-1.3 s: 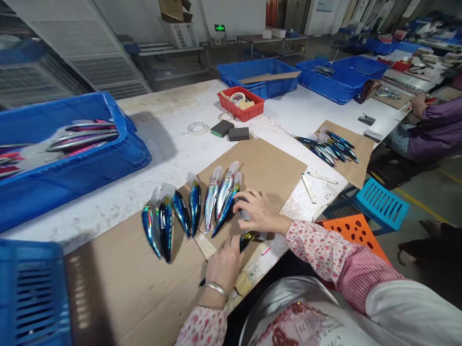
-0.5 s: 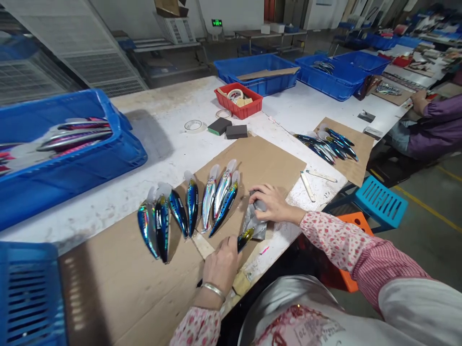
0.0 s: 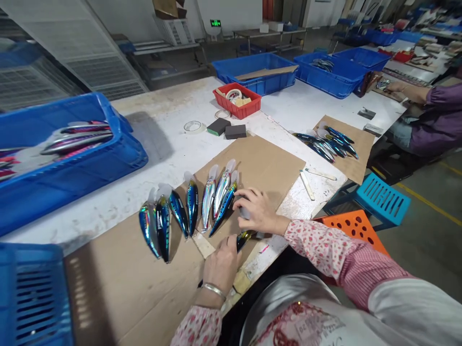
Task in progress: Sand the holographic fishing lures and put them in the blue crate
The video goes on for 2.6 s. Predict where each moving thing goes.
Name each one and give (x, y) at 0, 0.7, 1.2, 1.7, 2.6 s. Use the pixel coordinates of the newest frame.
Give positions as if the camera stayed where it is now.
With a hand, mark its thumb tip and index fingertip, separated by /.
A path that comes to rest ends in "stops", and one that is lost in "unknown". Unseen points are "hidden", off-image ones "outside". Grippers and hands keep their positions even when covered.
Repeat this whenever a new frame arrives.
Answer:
small grey sanding block: (245, 212) (245, 212) (252, 209) (237, 217) (270, 187)
right hand: (245, 216)/(241, 207) (240, 220)/(235, 212) (242, 218)/(238, 210) (236, 218)/(231, 210) (265, 189)/(265, 182)

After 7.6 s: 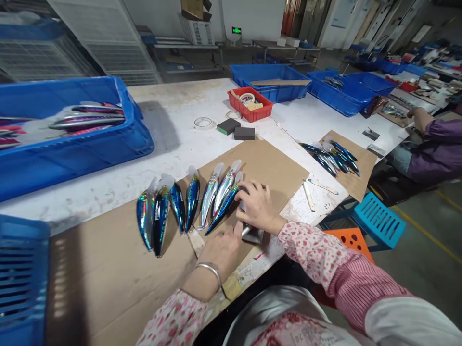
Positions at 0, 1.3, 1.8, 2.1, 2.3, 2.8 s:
small grey sanding block: (243, 207) (268, 191) (252, 212) (264, 188) (255, 211) (267, 200)
blue holographic fishing lure: (230, 245) (236, 243) (239, 251) (240, 246) stops
left hand: (230, 239)/(240, 222) (241, 241)/(243, 223) (247, 244)/(244, 224) (249, 241)/(248, 229) (250, 241)/(246, 229) (239, 249)/(242, 226)
right hand: (248, 205)/(245, 197) (257, 194)/(257, 187) (248, 206)/(249, 198) (259, 187)/(260, 180) (250, 208)/(251, 199) (264, 202)/(261, 194)

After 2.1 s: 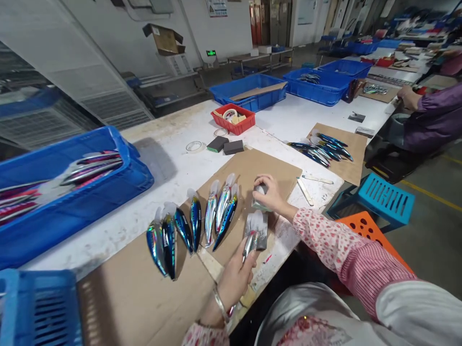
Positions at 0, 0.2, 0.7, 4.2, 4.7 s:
small grey sanding block: (259, 193) (254, 217) (264, 204) (277, 204) (276, 205)
blue holographic fishing lure: (246, 254) (247, 254) (246, 253) outside hidden
left hand: (253, 247)/(252, 236) (254, 246)/(251, 236) (248, 256)/(247, 234) outside (160, 235)/(156, 234)
right hand: (254, 194)/(254, 187) (250, 215)/(249, 207) (262, 206)/(257, 200) (271, 202)/(273, 199) (270, 202)/(270, 198)

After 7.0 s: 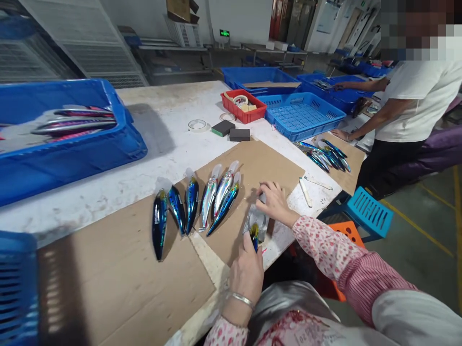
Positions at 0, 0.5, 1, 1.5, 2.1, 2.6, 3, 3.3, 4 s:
small grey sanding block: (262, 199) (263, 217) (263, 204) (262, 208) (271, 198) (249, 211) (255, 210) (247, 212) (242, 217)
blue holographic fishing lure: (253, 246) (254, 246) (252, 247) (252, 245) (235, 250) stops
left hand: (256, 249)/(246, 235) (257, 249)/(248, 234) (256, 249)/(247, 234) (255, 249)/(246, 234) (242, 248)/(241, 236) (236, 250)/(235, 241) stops
right hand: (258, 208)/(258, 203) (257, 216)/(255, 210) (259, 209)/(258, 203) (257, 213)/(256, 208) (266, 198)/(265, 193) (247, 216)/(245, 209) (247, 217)/(245, 210) (246, 218)/(244, 211) (243, 220)/(240, 214)

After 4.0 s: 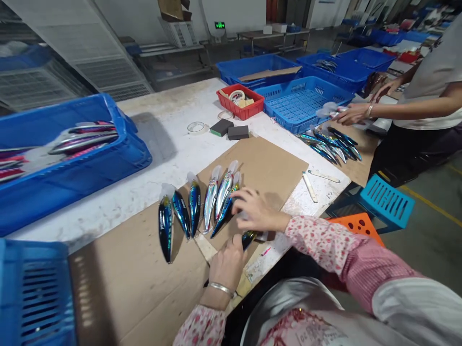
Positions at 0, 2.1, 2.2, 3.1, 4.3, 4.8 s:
small grey sanding block: (243, 216) (261, 195) (258, 212) (267, 202) (279, 185) (248, 206)
blue holographic fishing lure: (238, 250) (256, 246) (257, 249) (254, 250) (248, 240) (239, 238)
left hand: (240, 250)/(238, 242) (264, 248)/(256, 226) (264, 248)/(257, 226) (264, 249)/(258, 228) (251, 246)/(252, 221) (247, 235)/(246, 219)
right hand: (243, 220)/(240, 214) (255, 204)/(255, 198) (253, 208)/(253, 201) (262, 210)/(261, 204) (273, 185)/(272, 179) (248, 210)/(247, 202)

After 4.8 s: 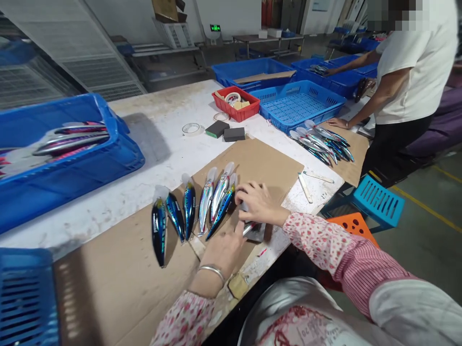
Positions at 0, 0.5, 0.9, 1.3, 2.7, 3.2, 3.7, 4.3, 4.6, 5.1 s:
small grey sanding block: (244, 207) (255, 204) (265, 201) (262, 202) hidden hidden hidden (278, 201) (278, 198) (270, 196)
blue holographic fishing lure: (235, 239) (237, 241) (238, 239) (240, 238) (0, 305) hidden outside hidden hidden hidden
dark blue holographic fishing lure: (159, 231) (159, 231) (159, 231) (159, 231) (159, 231) (159, 231) (159, 231) (160, 233) (180, 227) (249, 239)
left hand: (243, 236)/(243, 221) (243, 237)/(244, 222) (243, 236)/(243, 226) (242, 236)/(243, 226) outside/(69, 270) outside outside (167, 220)/(158, 213) (184, 228)/(175, 216) (254, 240)/(244, 228)

